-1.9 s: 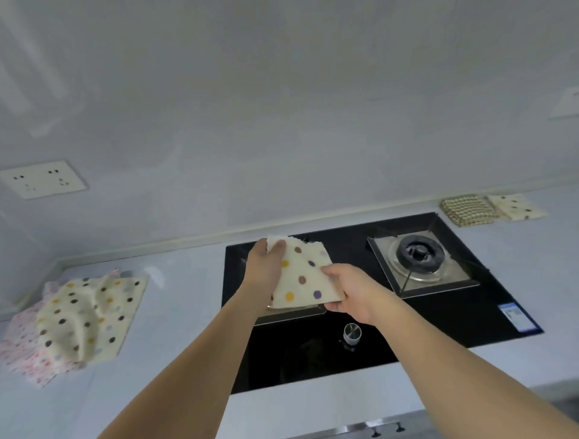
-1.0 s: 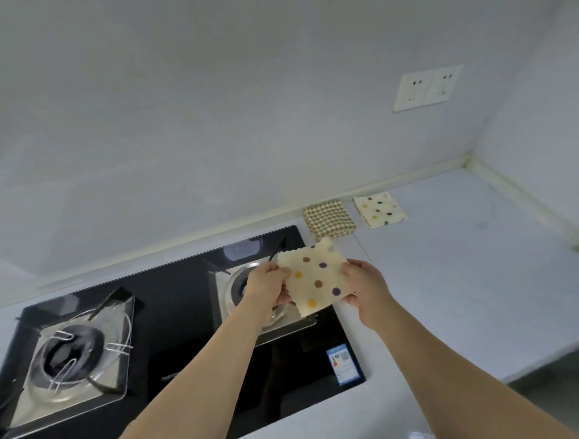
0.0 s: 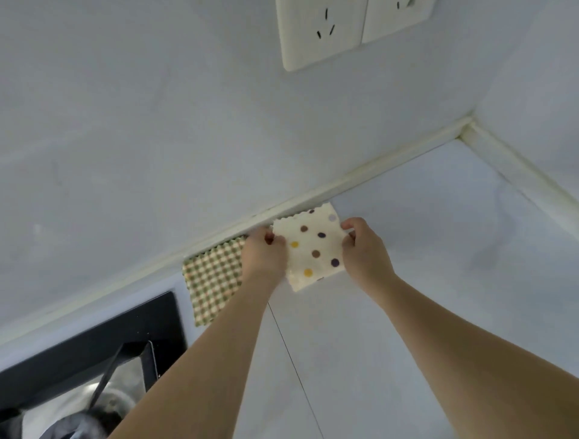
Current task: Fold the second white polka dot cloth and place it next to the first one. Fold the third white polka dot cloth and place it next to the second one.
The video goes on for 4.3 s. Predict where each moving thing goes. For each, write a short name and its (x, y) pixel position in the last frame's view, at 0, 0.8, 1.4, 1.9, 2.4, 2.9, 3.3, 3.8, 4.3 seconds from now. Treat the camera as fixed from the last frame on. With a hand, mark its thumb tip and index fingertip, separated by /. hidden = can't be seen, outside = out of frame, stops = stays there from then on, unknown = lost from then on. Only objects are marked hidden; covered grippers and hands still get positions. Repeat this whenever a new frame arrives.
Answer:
white polka dot cloth: (311, 245) (309, 245) (296, 265) (296, 265) hidden hidden hidden hidden hidden
left hand: (275, 239)/(277, 248) (225, 289)/(232, 268) outside outside outside outside outside outside unknown
right hand: (352, 237)/(342, 225) (296, 278)/(294, 245) outside outside outside outside outside outside unknown

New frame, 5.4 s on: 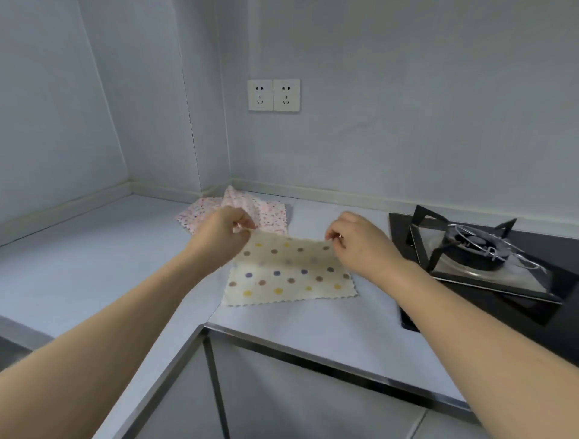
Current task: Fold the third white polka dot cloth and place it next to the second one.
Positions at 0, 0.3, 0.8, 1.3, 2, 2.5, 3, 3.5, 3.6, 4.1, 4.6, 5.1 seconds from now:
white polka dot cloth: (289, 269) (292, 274) (294, 272) (292, 279) (311, 268) (308, 269) (300, 267) (290, 293) (290, 293) (291, 295) (293, 286) (294, 281)
left hand: (246, 229)/(253, 228) (246, 300)/(254, 295) (241, 285)/(246, 286) (258, 302)/(249, 296) (245, 267)/(245, 273) (240, 258)/(238, 272) (220, 230)/(213, 233) (269, 299)/(272, 281) (266, 297)/(267, 276) (242, 284)/(244, 284) (239, 273)/(247, 269) (263, 291)/(263, 270)
right hand: (337, 235)/(328, 239) (344, 290)/(332, 288) (338, 288)/(334, 283) (322, 296)/(335, 288) (359, 269)/(361, 267) (370, 263)/(363, 273) (362, 243)/(362, 261) (300, 296)/(307, 274) (301, 293)/(310, 272) (328, 277)/(334, 275) (340, 254)/(333, 253) (296, 270)/(307, 254)

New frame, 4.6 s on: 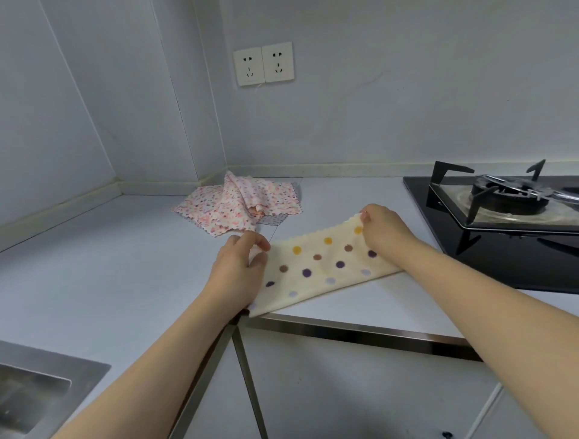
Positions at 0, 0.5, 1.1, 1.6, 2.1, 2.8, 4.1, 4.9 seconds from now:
white polka dot cloth: (317, 264) (314, 259) (316, 247) (325, 242) (336, 278) (339, 258) (358, 249) (343, 253)
left hand: (262, 250)/(270, 245) (293, 266)/(286, 246) (269, 258)/(272, 247) (273, 264)/(281, 249) (269, 318)/(276, 305) (312, 226)/(313, 233) (358, 265)/(360, 258) (372, 286)/(324, 262)
right hand: (370, 216)/(360, 218) (323, 241)/(330, 225) (313, 258)/(329, 235) (330, 267)/(314, 260) (364, 360)/(372, 341) (376, 226)/(377, 244) (369, 236)/(375, 242) (376, 238)/(374, 238)

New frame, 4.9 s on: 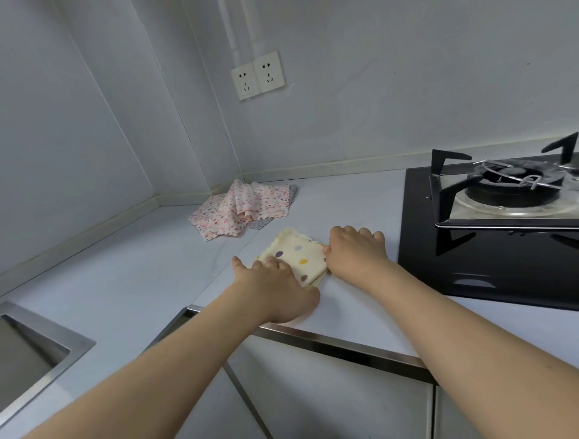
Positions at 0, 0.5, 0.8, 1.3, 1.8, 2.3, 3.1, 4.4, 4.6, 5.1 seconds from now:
white polka dot cloth: (295, 256) (296, 264) (295, 262) (298, 252) (297, 250) (302, 245) (288, 233) (315, 70) outside outside
left hand: (309, 289)/(279, 265) (285, 242)/(299, 235) (290, 236)/(294, 235) (300, 228)/(302, 220) (294, 232)/(295, 237) (291, 234)/(291, 228) (292, 229)/(307, 222) (303, 129)/(302, 125) (380, 86)/(387, 110) outside
right hand: (332, 240)/(336, 240) (314, 246)/(326, 239) (318, 236)/(323, 235) (325, 224)/(315, 207) (325, 229)/(318, 189) (320, 213)/(334, 208) (322, 202)/(320, 200) (388, 107)/(381, 128) (496, 24)/(476, 56) outside

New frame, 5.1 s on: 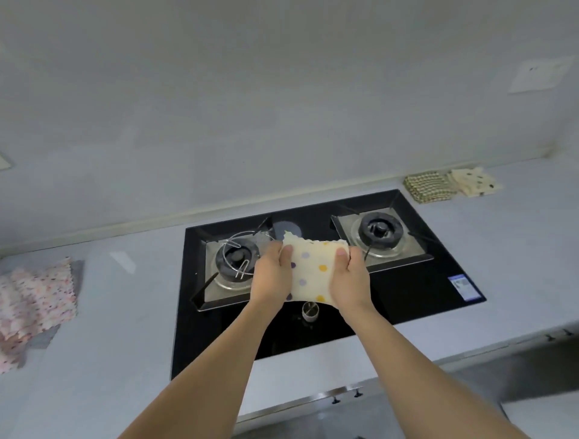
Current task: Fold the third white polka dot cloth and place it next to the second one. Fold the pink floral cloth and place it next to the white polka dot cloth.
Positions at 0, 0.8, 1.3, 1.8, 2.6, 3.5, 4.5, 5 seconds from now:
white polka dot cloth: (313, 270) (486, 178) (490, 163) (481, 171) (506, 155) hidden hidden hidden
pink floral cloth: (42, 295) (42, 295) (42, 295) (42, 295) (42, 295) (42, 295) (31, 298) (27, 299)
left hand: (286, 243)/(289, 246) (456, 170)/(457, 176) (461, 163)/(463, 170) (458, 172)/(454, 176) (418, 172)/(411, 164) (167, 243)/(161, 229) (3, 329)/(5, 328) (1, 336)/(1, 338)
right hand: (344, 246)/(340, 249) (496, 172)/(491, 182) (491, 158)/(489, 165) (479, 173)/(478, 173) (447, 172)/(446, 160) (203, 229)/(202, 212) (40, 319)/(44, 303) (24, 318)/(22, 318)

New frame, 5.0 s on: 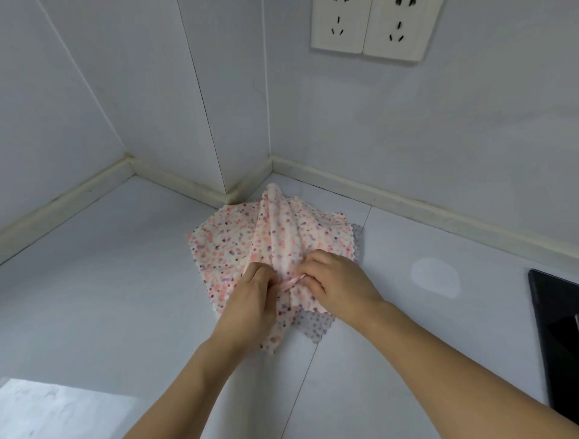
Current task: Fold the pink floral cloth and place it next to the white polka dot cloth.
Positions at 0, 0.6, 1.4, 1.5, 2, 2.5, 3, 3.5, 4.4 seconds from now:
pink floral cloth: (300, 246) outside hidden hidden hidden outside outside outside outside
left hand: (274, 284)/(275, 290) (283, 329)/(287, 319) outside unknown
right hand: (302, 278)/(297, 274) (380, 345)/(373, 349) unknown

